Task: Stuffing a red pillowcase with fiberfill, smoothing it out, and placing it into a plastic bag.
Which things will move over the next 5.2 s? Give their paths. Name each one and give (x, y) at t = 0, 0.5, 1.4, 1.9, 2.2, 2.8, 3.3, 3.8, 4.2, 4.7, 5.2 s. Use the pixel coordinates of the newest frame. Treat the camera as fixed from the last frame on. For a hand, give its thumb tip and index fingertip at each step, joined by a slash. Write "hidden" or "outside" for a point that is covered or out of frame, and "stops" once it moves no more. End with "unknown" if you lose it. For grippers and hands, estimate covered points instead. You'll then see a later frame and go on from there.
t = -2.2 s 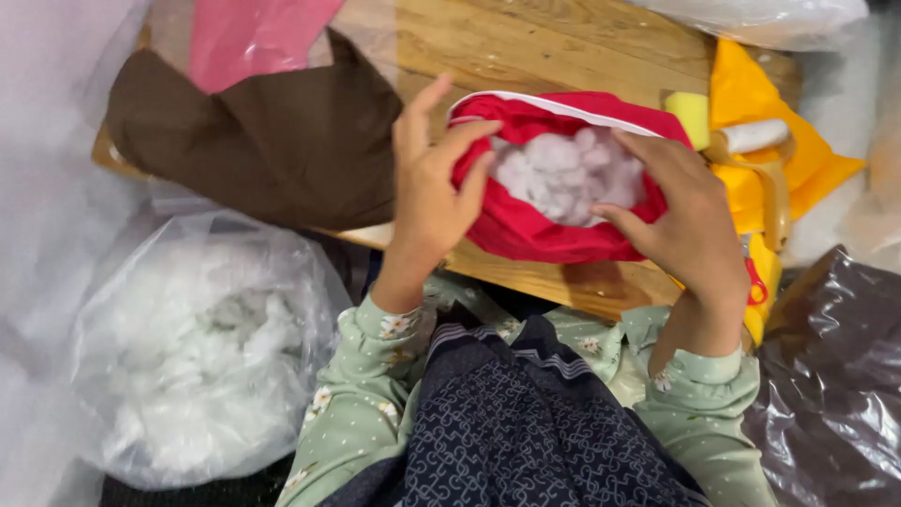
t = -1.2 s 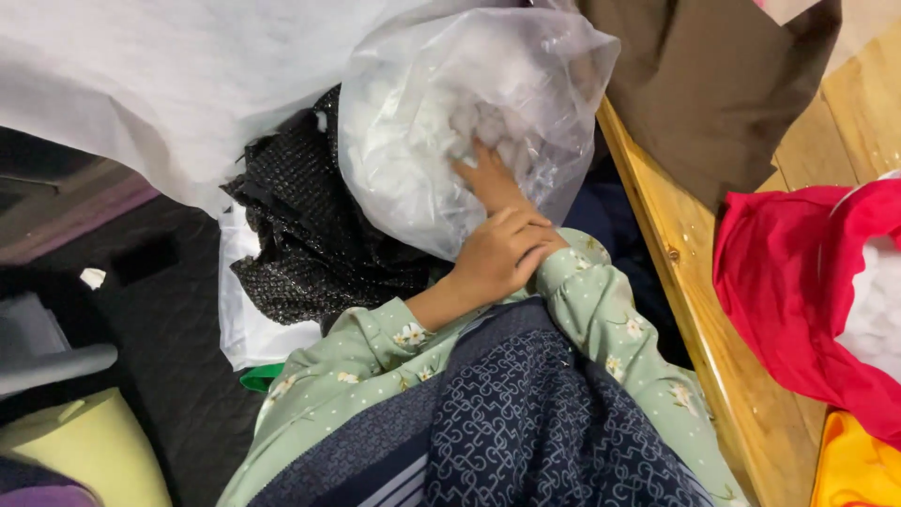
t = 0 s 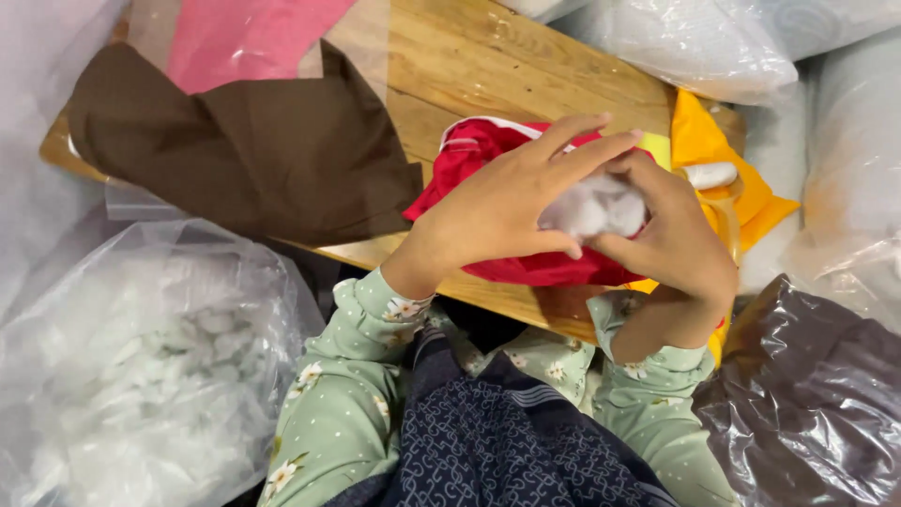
clump of white fiberfill: (597, 206) (605, 167) (613, 177) (652, 179) (707, 194) (609, 175) hidden hidden hidden hidden hidden
left hand: (572, 255)/(635, 138) (568, 211)/(620, 113) (580, 229)/(604, 144) (556, 185)/(542, 194) (531, 187)/(534, 190) (569, 187)/(571, 165) (479, 156)/(481, 159) (530, 199)/(542, 170) (308, 288)/(299, 271) (223, 335)/(144, 309) (212, 366)/(201, 360)
right hand: (591, 232)/(595, 174) (589, 175)/(623, 159) (639, 172)/(652, 165) (708, 171)/(722, 162) (834, 248)/(836, 263) (612, 186)/(619, 158) (567, 187)/(566, 169) (594, 233)/(603, 232) (500, 289)/(510, 287) (235, 376)/(223, 376) (237, 365)/(181, 315)

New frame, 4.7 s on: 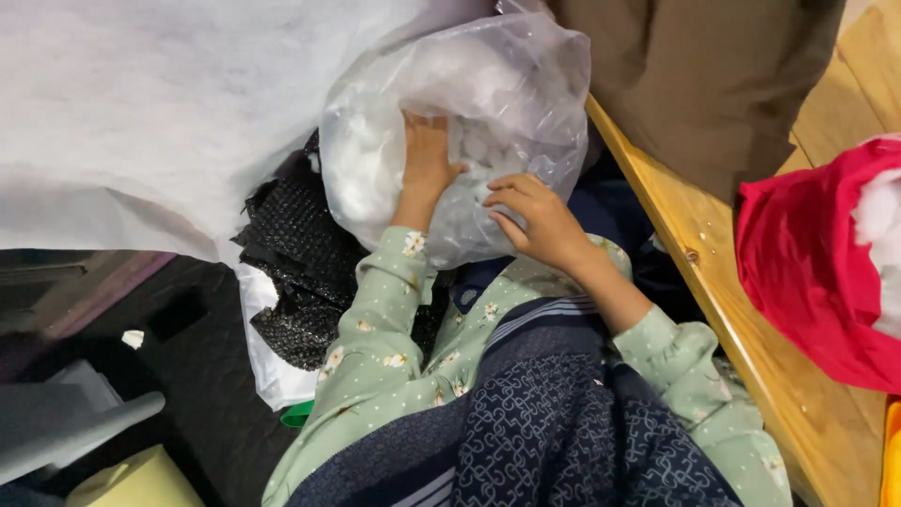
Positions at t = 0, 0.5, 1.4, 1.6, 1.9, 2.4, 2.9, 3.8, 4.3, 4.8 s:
red pillowcase: (833, 268) (833, 268) (833, 268) (833, 268) (833, 268) (833, 268) outside outside outside outside
clump of white fiberfill: hidden (474, 170) outside outside outside outside outside hidden hidden hidden
left hand: (470, 168)/(442, 103) (475, 188)/(475, 177) outside outside (867, 356)/outside outside outside outside outside outside
right hand: (494, 210)/(489, 203) (492, 202)/(495, 131) outside outside outside outside outside outside outside outside

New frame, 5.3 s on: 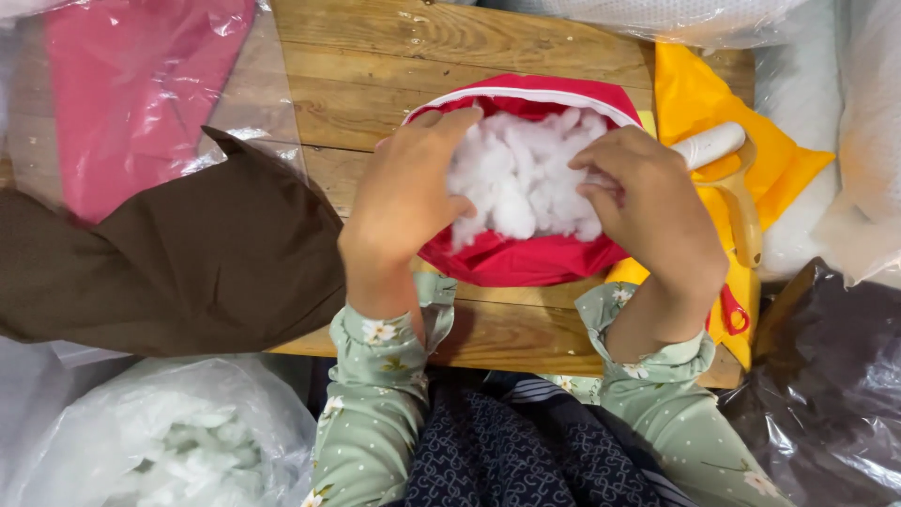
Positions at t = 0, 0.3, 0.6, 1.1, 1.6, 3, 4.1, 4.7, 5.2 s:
left hand: (465, 212)/(476, 111) (516, 214)/(529, 153) (496, 170)/(514, 114) (530, 219)/(524, 140) (503, 192)/(501, 159) (463, 153)/(464, 157) (463, 178)/(473, 157) (501, 183)/(538, 102) (424, 155)/(442, 135)
right hand: (587, 188)/(576, 168) (550, 191)/(543, 176) (497, 237)/(521, 158) (533, 201)/(523, 164) (551, 219)/(549, 165) (638, 152)/(620, 150) (575, 183)/(562, 169) (540, 198)/(543, 183) (480, 196)/(473, 165)

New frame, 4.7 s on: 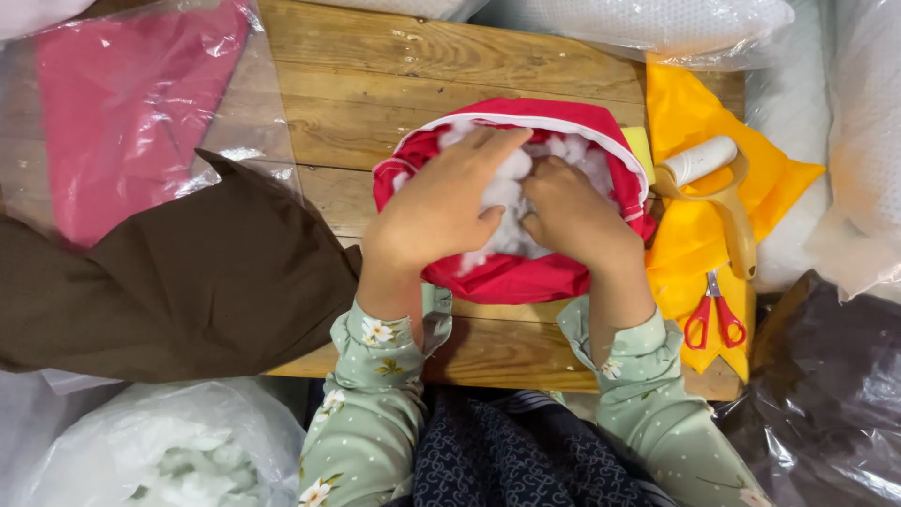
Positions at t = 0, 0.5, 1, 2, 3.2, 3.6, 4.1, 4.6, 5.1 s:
red pillowcase: (514, 201) (529, 200) (532, 208) (509, 197) (520, 202) stops
left hand: (494, 210)/(529, 131) (417, 183)/(435, 164) (433, 176)/(434, 171) (483, 200)/(490, 184) (492, 172)/(508, 170) (473, 177)/(490, 163) (545, 239)/(549, 220) (491, 236)/(502, 237) (284, 503)/(271, 479)
right hand: (533, 220)/(536, 204) (473, 225)/(466, 194) (511, 248)/(495, 223) (556, 215)/(544, 185) (501, 266)/(508, 252) (516, 208)/(512, 205) (593, 172)/(585, 144) (548, 252)/(530, 236) (270, 504)/(265, 505)

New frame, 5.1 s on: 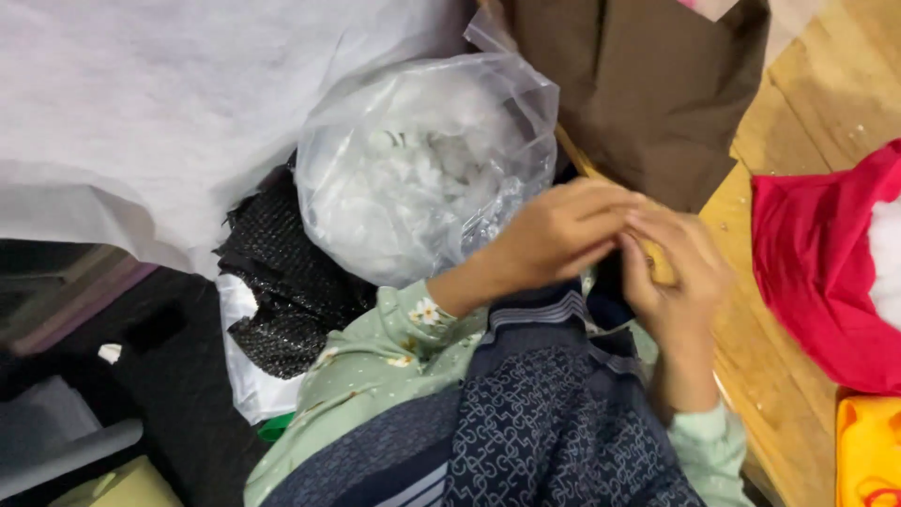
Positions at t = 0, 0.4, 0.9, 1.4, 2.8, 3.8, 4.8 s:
clump of white fiberfill: hidden hidden (451, 167) (512, 194) outside outside hidden
left hand: (621, 238)/(641, 215) (419, 225)/(412, 186) (422, 200)/(422, 120) (488, 220)/(510, 145) outside outside outside
right hand: (629, 226)/(628, 224) (436, 170)/(431, 131) (467, 169)/(447, 146) (539, 215)/(532, 172) outside outside outside

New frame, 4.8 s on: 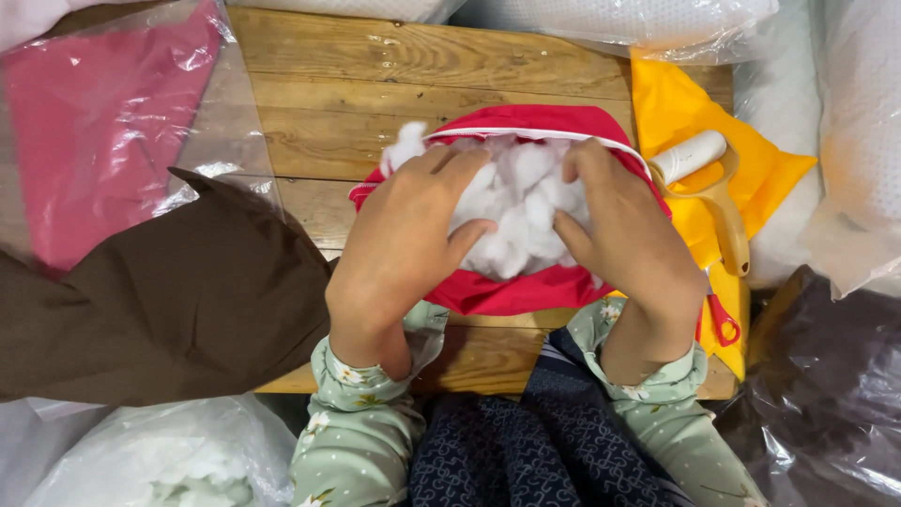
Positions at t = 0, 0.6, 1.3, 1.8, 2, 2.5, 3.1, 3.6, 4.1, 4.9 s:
red pillowcase: (514, 208) (529, 212) (511, 213) (532, 193) (537, 204) (511, 187) (502, 187) (518, 187) (506, 190) (481, 149)
left hand: (490, 229)/(491, 154) (453, 169)/(486, 149) (493, 210)/(501, 200) (480, 227)/(477, 176) (492, 231)/(489, 168) (420, 206)/(425, 227) (438, 172)/(460, 163) (437, 162)/(442, 152) (461, 238)/(458, 202) (327, 91)/(334, 76)
right hand: (563, 216)/(569, 181) (493, 250)/(494, 227) (517, 234)/(500, 208) (561, 187)/(595, 148) (624, 220)/(618, 187) (579, 215)/(547, 160) (587, 190)/(562, 182) (577, 191)/(577, 175) (634, 194)/(645, 163) (674, 141)/(672, 145)

